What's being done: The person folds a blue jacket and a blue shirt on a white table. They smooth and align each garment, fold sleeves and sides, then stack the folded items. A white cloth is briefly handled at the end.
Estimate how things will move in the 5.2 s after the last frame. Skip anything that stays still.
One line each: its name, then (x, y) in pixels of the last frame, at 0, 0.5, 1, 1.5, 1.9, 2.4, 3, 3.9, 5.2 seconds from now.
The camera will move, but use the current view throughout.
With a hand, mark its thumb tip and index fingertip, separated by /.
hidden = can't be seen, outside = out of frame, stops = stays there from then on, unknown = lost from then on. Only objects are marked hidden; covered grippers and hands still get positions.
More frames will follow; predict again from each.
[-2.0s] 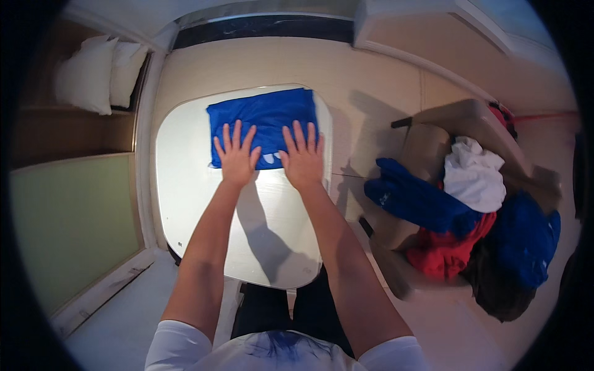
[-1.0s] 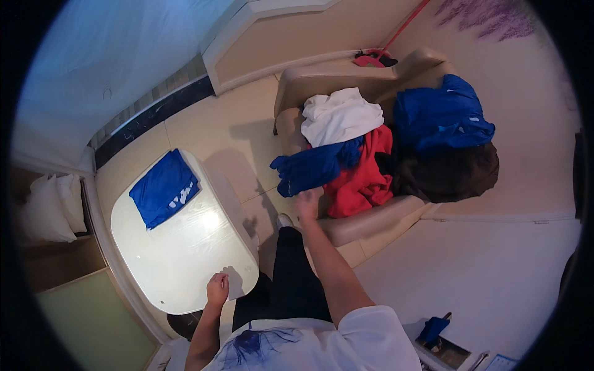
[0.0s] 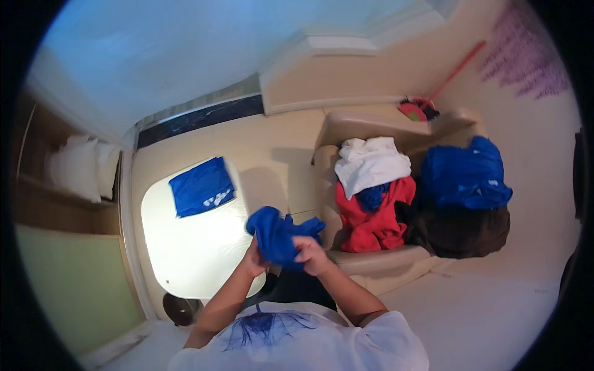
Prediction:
blue T-shirt with white lettering: (280, 237) (218, 253) (216, 257) (214, 238) (217, 248) (207, 262) (210, 240) (224, 252) (224, 236)
left hand: (268, 234)/(280, 230) (149, 309)/(148, 290) (150, 325)/(141, 308) (141, 320)/(132, 310) (143, 310)/(143, 311) (170, 303)/(170, 304) (114, 314)/(118, 315) (167, 322)/(166, 319) (169, 308)/(170, 305)
right hand: (302, 254)/(287, 245) (191, 329)/(184, 312) (164, 326)/(159, 304) (159, 276)/(155, 244) (166, 256)/(164, 251) (175, 285)/(176, 286) (191, 212)/(180, 206) (186, 221)/(185, 215) (196, 218)/(194, 213)

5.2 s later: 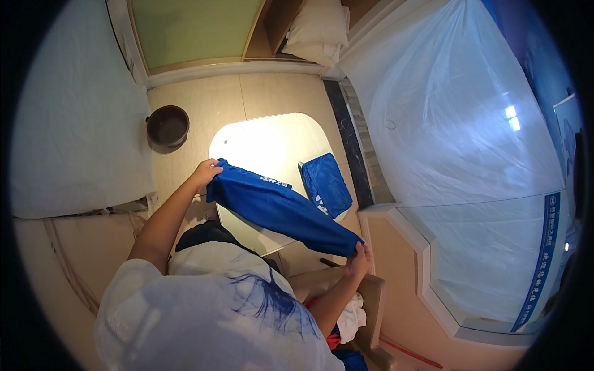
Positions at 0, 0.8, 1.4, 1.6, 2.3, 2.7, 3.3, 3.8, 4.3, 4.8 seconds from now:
blue T-shirt with white lettering: (278, 208) (272, 199) (277, 198) (277, 199) (301, 227) (313, 223) (312, 205) (317, 135) (271, 183) (279, 161)
left hand: (224, 168)/(223, 166) (273, 228)/(283, 222) (283, 230)/(284, 222) (283, 235)/(285, 225) (279, 226)/(283, 219) (283, 177)/(289, 175) (273, 154)/(280, 151) (247, 55)/(251, 45) (207, 179)/(202, 169) (245, 118)/(248, 117)
right hand: (358, 240)/(360, 238) (282, 222)/(290, 215) (282, 229)/(288, 224) (284, 232)/(289, 226) (355, 269)/(356, 266) (372, 266)/(378, 260) (380, 235)/(384, 228) (439, 180)/(447, 170) (336, 220)/(335, 212) (344, 169)/(342, 162)

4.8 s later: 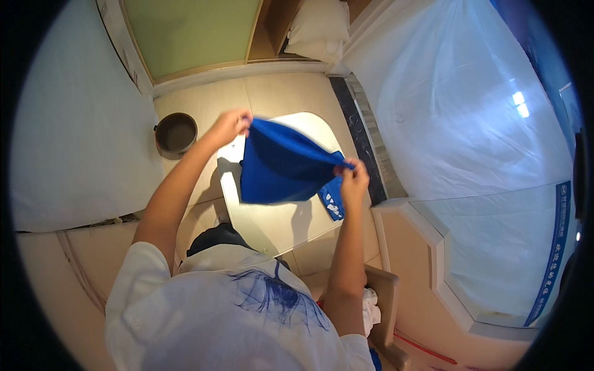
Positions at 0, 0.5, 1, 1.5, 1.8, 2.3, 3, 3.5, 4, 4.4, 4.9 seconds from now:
blue T-shirt with white lettering: (283, 165) (323, 128) (281, 197) (277, 196) (279, 186) (278, 178) (271, 167) (269, 167) (272, 166) stops
left hand: (247, 124)/(249, 124) (211, 108)/(211, 83) (264, 265)/(267, 262) (276, 274)/(277, 273) (281, 247)/(282, 243) (247, 150)/(242, 153) (260, 144)/(262, 142) (273, 150)/(277, 147) (288, 134)/(290, 129) (289, 131)/(287, 127) (298, 128)/(299, 122)
right hand: (348, 169)/(346, 162) (423, 167)/(429, 157) (332, 245)/(329, 242) (324, 250)/(324, 249) (319, 239)/(321, 236) (256, 209)/(261, 204) (291, 173)/(298, 177) (304, 155)/(306, 157) (294, 154)/(300, 154) (298, 156)/(303, 155) (306, 153)/(315, 151)

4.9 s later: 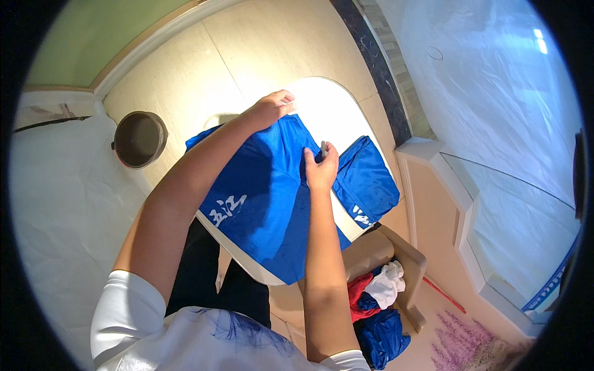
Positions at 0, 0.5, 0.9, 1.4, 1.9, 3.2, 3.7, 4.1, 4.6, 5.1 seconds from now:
left hand: (292, 114)/(291, 97) (299, 121)/(294, 103) (289, 131)/(287, 116) (263, 143)/(267, 140) (256, 167)/(263, 154) (244, 156)/(251, 151) (272, 140)/(263, 132) (261, 117)/(259, 115) (259, 177)/(265, 161) (247, 165)/(256, 157)
right hand: (313, 152)/(327, 145) (319, 157)/(327, 155) (311, 156)/(318, 152) (302, 189)/(305, 186) (291, 184)/(298, 180) (287, 203)/(290, 197) (296, 186)/(304, 185) (303, 187)/(313, 183) (276, 204)/(283, 193) (295, 202)/(298, 196)

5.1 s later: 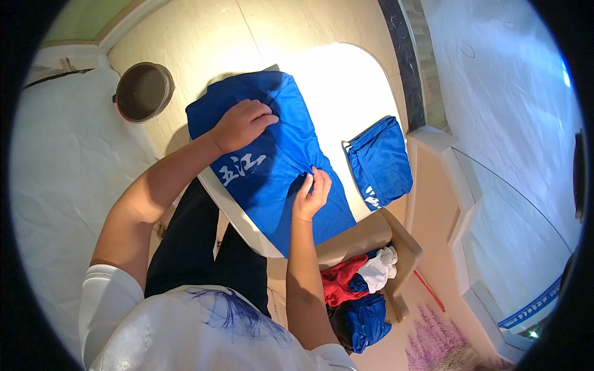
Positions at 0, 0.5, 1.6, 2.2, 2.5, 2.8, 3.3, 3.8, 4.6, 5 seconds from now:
blue T-shirt with white lettering: (271, 163) (273, 165) (275, 162) (272, 161) (269, 159) (268, 155) (278, 179) (280, 180) (295, 192) (290, 191)
left hand: (263, 127)/(274, 119) (264, 134)/(270, 133) (287, 133)/(302, 114) (215, 80)/(207, 78) (219, 86)/(218, 89) (217, 86)/(215, 82) (267, 151)/(275, 142) (257, 160)/(263, 153) (265, 200)/(269, 189) (283, 131)/(271, 110)
right hand: (309, 174)/(313, 168) (306, 175)/(312, 178) (292, 171)/(311, 156) (291, 187)/(309, 173) (273, 170)/(289, 153) (259, 159)/(270, 140) (307, 144)/(296, 134) (298, 125)/(294, 121) (321, 188)/(332, 183) (319, 236)/(312, 232)

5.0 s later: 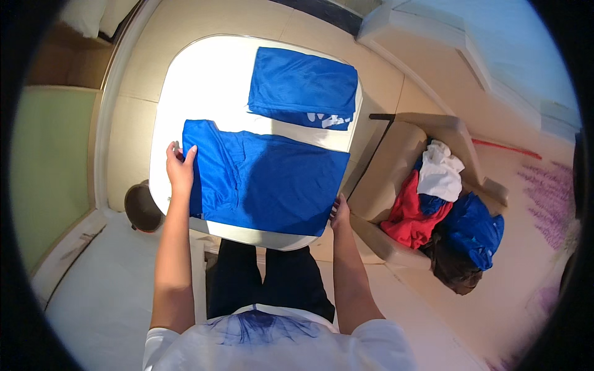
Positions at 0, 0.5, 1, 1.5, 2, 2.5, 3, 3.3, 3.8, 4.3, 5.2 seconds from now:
blue T-shirt with white lettering: (262, 181) (261, 179) (270, 179) (280, 175) (249, 170) (235, 177) (233, 174) (225, 176) (218, 181) (212, 175) (217, 175)
left hand: (197, 149)/(181, 145) (185, 139)/(171, 136) (327, 234)/(334, 216) (338, 219)/(341, 209) (291, 221)/(291, 210) (275, 207)/(264, 203) (269, 208)/(264, 200) (263, 213)/(258, 205) (209, 198)/(196, 188) (191, 201)/(188, 195) (187, 146)/(177, 144)
right hand: (341, 193)/(336, 194) (332, 192)/(326, 191) (346, 159)/(347, 149) (352, 162)/(354, 159) (309, 152)/(306, 133) (294, 145)/(296, 136) (278, 135)/(282, 129) (278, 131)/(281, 123) (266, 172)/(264, 168) (210, 175)/(221, 180) (210, 141)/(220, 139)

